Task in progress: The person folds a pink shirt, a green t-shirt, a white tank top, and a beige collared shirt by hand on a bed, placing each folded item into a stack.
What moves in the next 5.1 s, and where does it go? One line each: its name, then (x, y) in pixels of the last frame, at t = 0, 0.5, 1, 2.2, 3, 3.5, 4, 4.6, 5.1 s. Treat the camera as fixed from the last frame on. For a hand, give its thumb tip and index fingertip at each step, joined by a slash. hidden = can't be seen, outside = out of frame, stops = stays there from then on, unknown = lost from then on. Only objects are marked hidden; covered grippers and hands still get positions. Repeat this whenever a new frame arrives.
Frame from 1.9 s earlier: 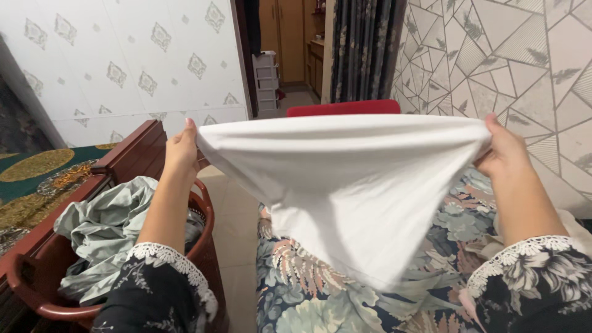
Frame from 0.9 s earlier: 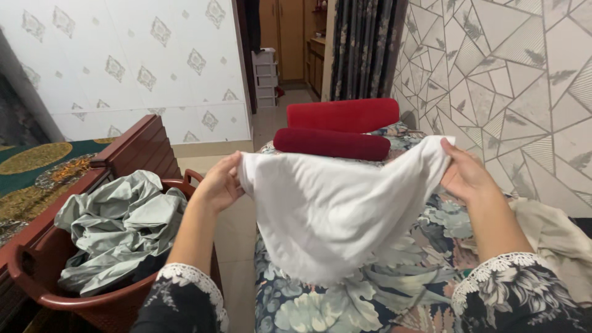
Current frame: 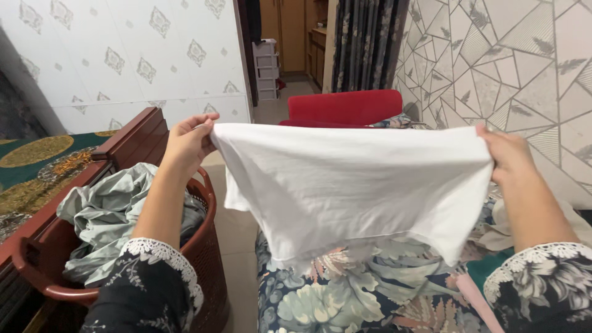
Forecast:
white tank top: (352, 187) (355, 161) (341, 245) (349, 257) (354, 257) (357, 257) (354, 254) (342, 251) (346, 246)
left hand: (214, 122)/(221, 118) (235, 128)/(233, 116) (231, 278)/(237, 271) (239, 274)/(242, 279) (224, 276)/(231, 278) (241, 246)/(242, 253) (281, 220)/(277, 210) (268, 235)/(263, 226) (337, 273)/(347, 242)
right hand: (475, 128)/(469, 132) (485, 120)/(484, 118) (450, 257)/(444, 257) (459, 293)/(459, 291) (526, 304)/(512, 289) (496, 269)/(486, 270) (447, 239)/(447, 243) (354, 274)/(362, 252) (349, 230)/(337, 237)

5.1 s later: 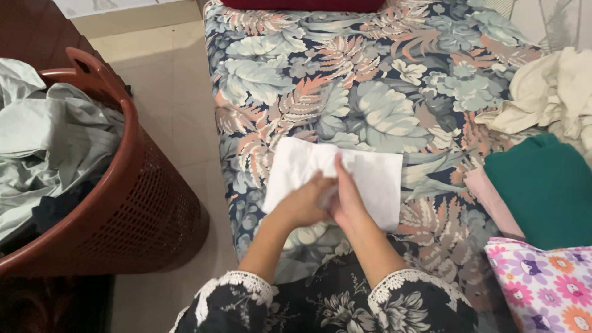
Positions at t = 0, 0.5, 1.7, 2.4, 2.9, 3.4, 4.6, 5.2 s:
white tank top: (335, 180) (332, 182) (376, 188) (542, 94) (526, 126) outside stops
beige collared shirt: (550, 97) (550, 97) (550, 97) (550, 97) (550, 97) (549, 99) (342, 130) (291, 173)
left hand: (325, 213)/(336, 175) (286, 179)/(275, 169) (353, 182)/(354, 179) (378, 147)/(364, 140) (360, 143)/(354, 135) (360, 143)/(357, 137) (404, 78)/(378, 62) (245, 71)/(271, 114)
right hand: (337, 157)/(321, 164) (320, 179)/(347, 147) (389, 169)/(371, 174) (437, 137)/(473, 118) (413, 145)/(456, 131) (533, 144)/(560, 128) (279, 260)/(257, 228) (350, 103)/(325, 103)

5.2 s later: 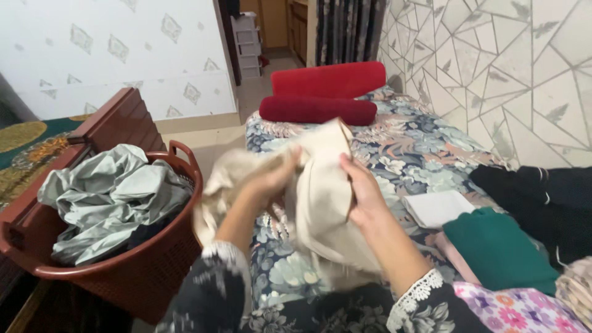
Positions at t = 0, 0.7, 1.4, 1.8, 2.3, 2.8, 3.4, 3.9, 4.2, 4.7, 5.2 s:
beige collared shirt: (310, 199) (317, 223) (301, 229) (307, 220) (324, 222) (306, 229) (308, 235) (308, 229) (297, 233) (300, 234) (301, 182)
left hand: (292, 142)/(301, 165) (326, 172)/(299, 152) (258, 132)/(273, 136) (245, 140)/(258, 146) (254, 180)/(269, 178) (244, 194)/(248, 189) (234, 214)/(244, 208) (226, 206)/(246, 206) (242, 220)/(245, 206) (257, 213)/(254, 203) (218, 92)/(221, 73)
right hand: (342, 160)/(330, 160) (347, 116)/(335, 117) (320, 184)/(326, 165) (351, 154)/(347, 154) (379, 147)/(362, 147) (364, 178)/(359, 171) (362, 182)/(349, 182) (380, 164)/(363, 166) (355, 202)/(354, 188) (342, 211)/(341, 184) (383, 112)/(360, 80)

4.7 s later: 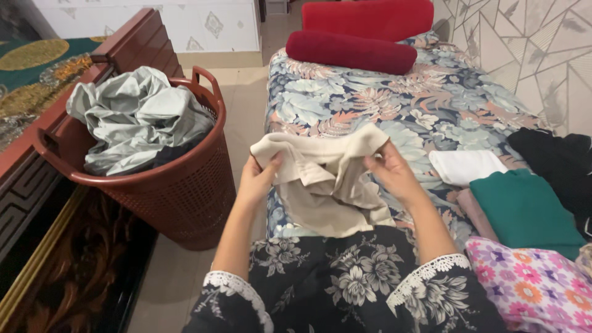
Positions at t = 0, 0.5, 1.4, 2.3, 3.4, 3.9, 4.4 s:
beige collared shirt: (324, 180) (337, 126) (345, 116) (348, 139) (353, 118) (361, 111) (338, 95)
left hand: (281, 157)/(278, 147) (258, 12)/outside outside (271, 33)/(271, 13) outside outside outside
right hand: (367, 164)/(369, 137) (434, 57)/(416, 16) outside (392, 17)/outside outside outside (377, 57)/outside

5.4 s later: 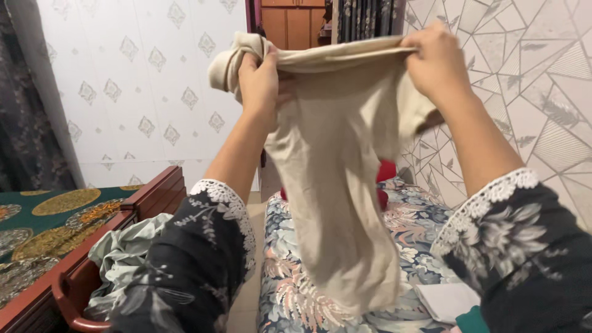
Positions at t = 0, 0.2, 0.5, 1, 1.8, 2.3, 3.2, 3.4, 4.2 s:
beige collared shirt: (333, 162) (334, 169) (337, 185) (382, 150) (298, 312) (310, 298) (320, 275) (319, 277) (300, 186)
left hand: (274, 54)/(277, 58) (261, 58)/(263, 59) (296, 96)/(291, 98) (303, 101)/(314, 97) outside outside outside/(252, 320) (247, 327)/(245, 305) (213, 196)/(215, 188)
right hand: (408, 60)/(399, 49) (390, 116)/(392, 92) (428, 139)/(427, 141) (454, 122)/(456, 115) outside outside (313, 327)/(298, 309) (346, 298)/(336, 290) (454, 182)/(452, 174)

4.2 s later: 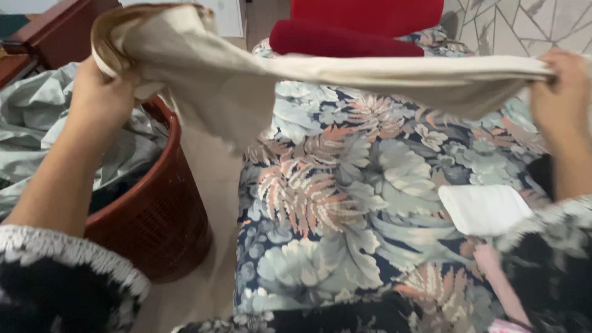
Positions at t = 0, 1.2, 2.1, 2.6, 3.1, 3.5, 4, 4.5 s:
beige collared shirt: (296, 74) (386, 220) (375, 232) (374, 233) (399, 235) (400, 237) (395, 233) (392, 235)
left hand: (142, 78)/(146, 64) (258, 220)/(238, 221) (225, 228)/(218, 230) (240, 214)/(230, 191) (314, 240)/(319, 222) (302, 221)/(284, 213) (294, 214)/(285, 211) (294, 217)/(282, 198)
right hand: (535, 87)/(541, 72) (511, 225)/(518, 204) (559, 234)/(567, 223) (280, 215)/(288, 197) (333, 211)/(352, 198) (329, 203)/(338, 193) (315, 227)/(311, 219) (306, 234)/(314, 205)

